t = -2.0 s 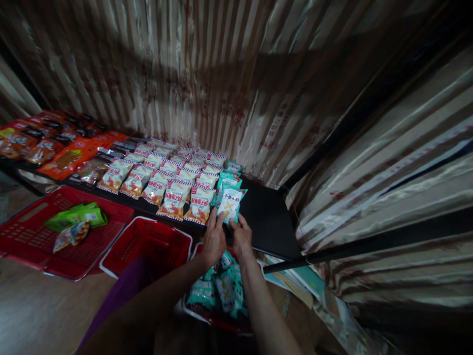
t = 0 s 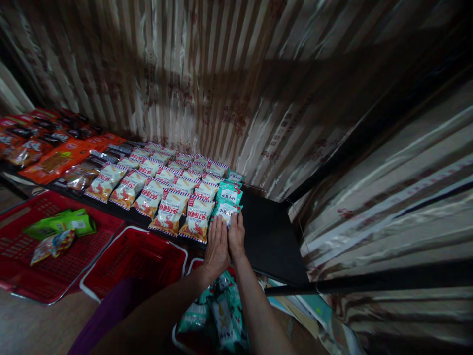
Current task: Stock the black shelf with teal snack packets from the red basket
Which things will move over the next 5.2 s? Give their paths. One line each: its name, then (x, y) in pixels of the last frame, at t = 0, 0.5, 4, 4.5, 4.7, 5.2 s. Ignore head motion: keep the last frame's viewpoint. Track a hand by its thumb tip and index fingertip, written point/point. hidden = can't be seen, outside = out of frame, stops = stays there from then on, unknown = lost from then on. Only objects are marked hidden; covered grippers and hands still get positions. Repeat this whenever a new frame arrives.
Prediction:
teal snack packet: hidden hidden (225, 323) (222, 318) (223, 336) (233, 337)
left hand: (225, 242)/(226, 222) (224, 242)/(224, 221) (228, 316)/(224, 311) (225, 296)/(223, 294) (226, 304)/(226, 305) (220, 304)/(218, 301)

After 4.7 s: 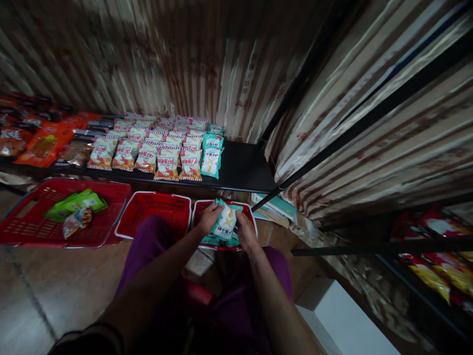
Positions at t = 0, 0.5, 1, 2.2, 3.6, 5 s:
teal snack packet: (225, 223) (230, 216) (228, 211) (224, 226) (224, 213) (225, 215)
right hand: (238, 212)/(232, 211) (246, 213)/(247, 217) (235, 222)/(235, 221) (242, 213)/(243, 210) (229, 223)/(231, 216) (224, 229)/(231, 213)

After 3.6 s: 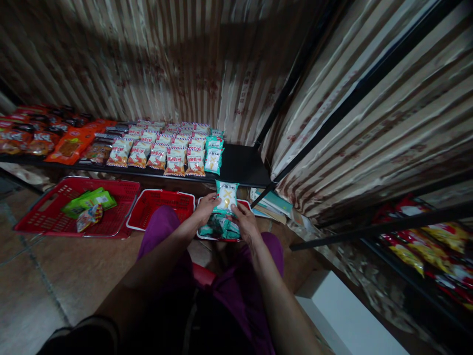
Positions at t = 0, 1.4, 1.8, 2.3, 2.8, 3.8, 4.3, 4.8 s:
teal snack packet: (226, 198) (227, 199) (217, 201) (223, 213) (226, 210) (222, 202) (224, 198) (238, 185)
left hand: (223, 198)/(221, 195) (226, 200)/(224, 195) (220, 197)/(219, 195) (223, 206)/(226, 203) (226, 208)/(227, 204) (222, 195)/(223, 199) (225, 194)/(224, 197) (237, 187)/(233, 183)

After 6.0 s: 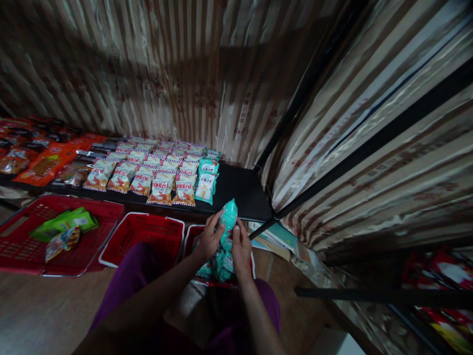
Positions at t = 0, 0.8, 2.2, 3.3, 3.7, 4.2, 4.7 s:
teal snack packet: (228, 219) (231, 226) (226, 203) (232, 186) (236, 176) (235, 167) (231, 164)
left hand: (223, 224)/(223, 213) (222, 237)/(219, 223) (219, 212)/(217, 203) (224, 195)/(221, 187) (231, 185)/(226, 177) (230, 174)/(228, 167) (229, 173)/(228, 167)
right hand: (237, 227)/(236, 218) (233, 237)/(235, 226) (229, 210)/(232, 204) (234, 193)/(237, 188) (238, 181)/(241, 179) (236, 171)/(238, 170) (233, 166)/(235, 166)

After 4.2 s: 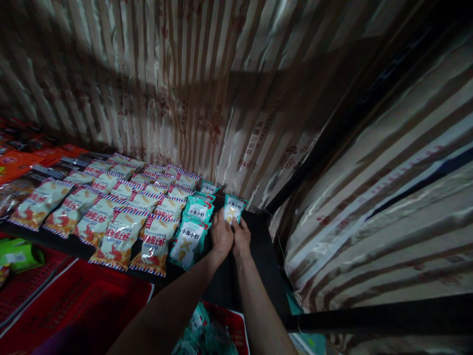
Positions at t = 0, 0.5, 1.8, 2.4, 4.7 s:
teal snack packet: (233, 211) (229, 204) (226, 198) (226, 198) (219, 208)
left hand: (225, 223)/(224, 210) (224, 219)/(224, 209) (223, 221)/(224, 209) (224, 221)/(223, 209) outside/(158, 350)
right hand: (234, 218)/(238, 215) (231, 209)/(234, 207) (229, 204)/(233, 199) (229, 206)/(234, 200) outside

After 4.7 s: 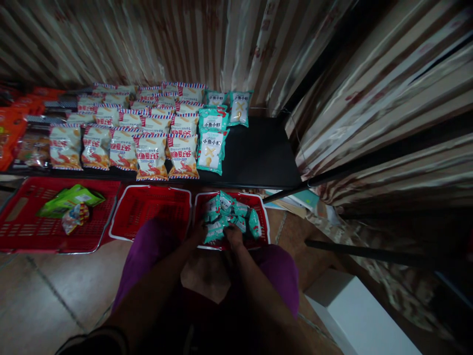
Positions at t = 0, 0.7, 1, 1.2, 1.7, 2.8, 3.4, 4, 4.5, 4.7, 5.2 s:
teal snack packet: (217, 230) (228, 233) (230, 241) (233, 243) (232, 250) (227, 245) (229, 248) (229, 257) (226, 268) (225, 268) (220, 263)
left hand: (208, 229)/(209, 221) (217, 231)/(218, 229) (219, 240)/(217, 238) (218, 251)/(217, 242) (216, 265)/(214, 255) (221, 247)/(219, 226) (230, 272)/(224, 235) (214, 271)/(225, 238) (215, 248)/(219, 241) (215, 246)/(217, 242) (210, 240)/(212, 241)
right hand: (224, 228)/(225, 223) (243, 221)/(241, 218) (243, 226)/(242, 222) (246, 226)/(245, 221) (246, 227)/(247, 225) (246, 233)/(247, 231) (238, 229)/(238, 228) (243, 236)/(242, 226) (237, 248)/(238, 233) (240, 246)/(238, 234) (242, 240)/(235, 230)

